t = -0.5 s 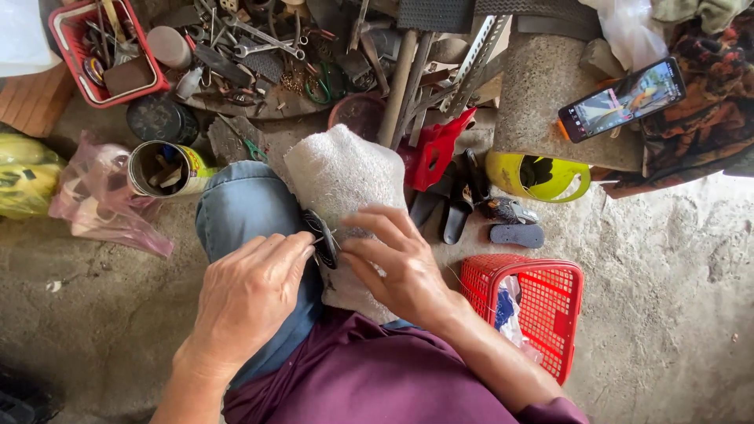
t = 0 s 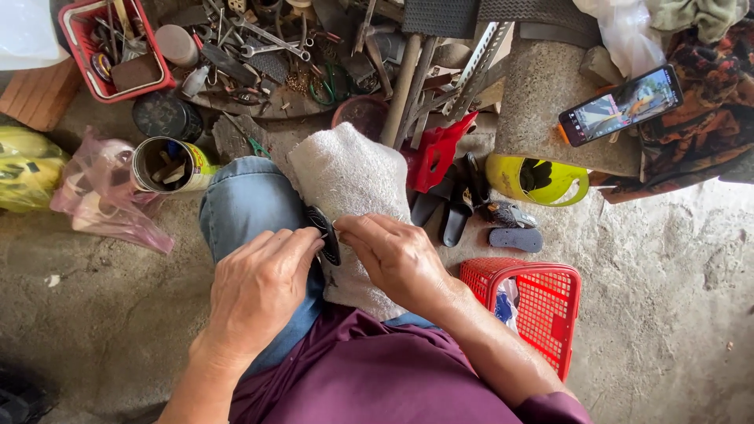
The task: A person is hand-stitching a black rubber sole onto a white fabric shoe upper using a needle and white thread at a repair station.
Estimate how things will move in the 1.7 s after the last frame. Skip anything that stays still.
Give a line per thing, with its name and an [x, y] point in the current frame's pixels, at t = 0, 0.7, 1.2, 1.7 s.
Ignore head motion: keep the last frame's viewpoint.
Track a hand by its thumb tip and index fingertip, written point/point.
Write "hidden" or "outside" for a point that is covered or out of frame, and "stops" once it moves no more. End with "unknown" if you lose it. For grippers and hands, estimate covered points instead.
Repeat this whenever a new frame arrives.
small shoe with black rubber sole: [323, 236] [316, 247] [298, 250] [313, 244]
white thread with needle: [329, 233] [331, 244] [283, 247] [304, 250]
left hand: [320, 246]/[313, 241] [311, 258]/[279, 273] [290, 276]/[244, 291] [285, 277]/[280, 275]
right hand: [347, 237]/[341, 223] [343, 250]/[328, 213] [335, 285]/[324, 286] [317, 260]/[329, 229]

